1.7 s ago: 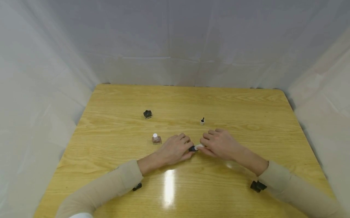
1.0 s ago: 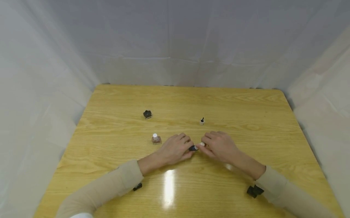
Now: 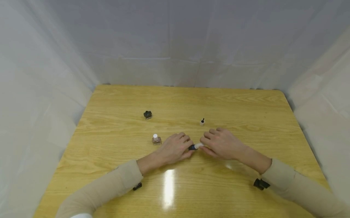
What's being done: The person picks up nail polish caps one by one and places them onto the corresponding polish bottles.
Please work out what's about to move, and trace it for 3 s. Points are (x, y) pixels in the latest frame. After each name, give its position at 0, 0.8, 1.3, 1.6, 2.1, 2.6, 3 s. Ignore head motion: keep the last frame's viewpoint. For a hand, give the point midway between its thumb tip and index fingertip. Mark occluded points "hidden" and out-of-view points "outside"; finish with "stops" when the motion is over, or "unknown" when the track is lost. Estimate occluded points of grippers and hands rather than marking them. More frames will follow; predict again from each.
dark blue nail polish bottle: (191, 148) (191, 147) (191, 147) (189, 147) (186, 148) (179, 151) (174, 153)
white brush cap of the blue polish: (199, 145) (199, 145) (199, 144) (198, 144) (193, 145) (185, 147) (178, 150)
left hand: (188, 147) (188, 146) (187, 146) (186, 146) (183, 147) (175, 150) (170, 153)
right hand: (198, 145) (196, 143) (195, 142) (193, 143) (188, 145) (181, 148) (175, 151)

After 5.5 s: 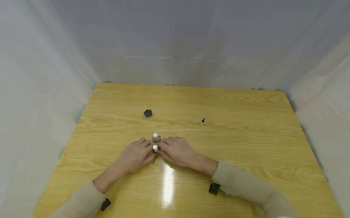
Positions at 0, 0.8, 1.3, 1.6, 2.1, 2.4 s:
left hand: (152, 150) (152, 151) (150, 149) (147, 145) (141, 136) (140, 127)
right hand: (154, 148) (157, 148) (169, 146) (177, 144) (188, 139) (196, 135)

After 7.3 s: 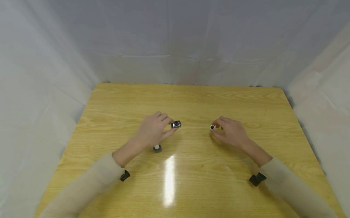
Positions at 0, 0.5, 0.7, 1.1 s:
black nail polish bottle: (176, 125) (188, 134) (190, 137) hidden
left hand: (171, 126) (182, 134) (184, 137) unknown

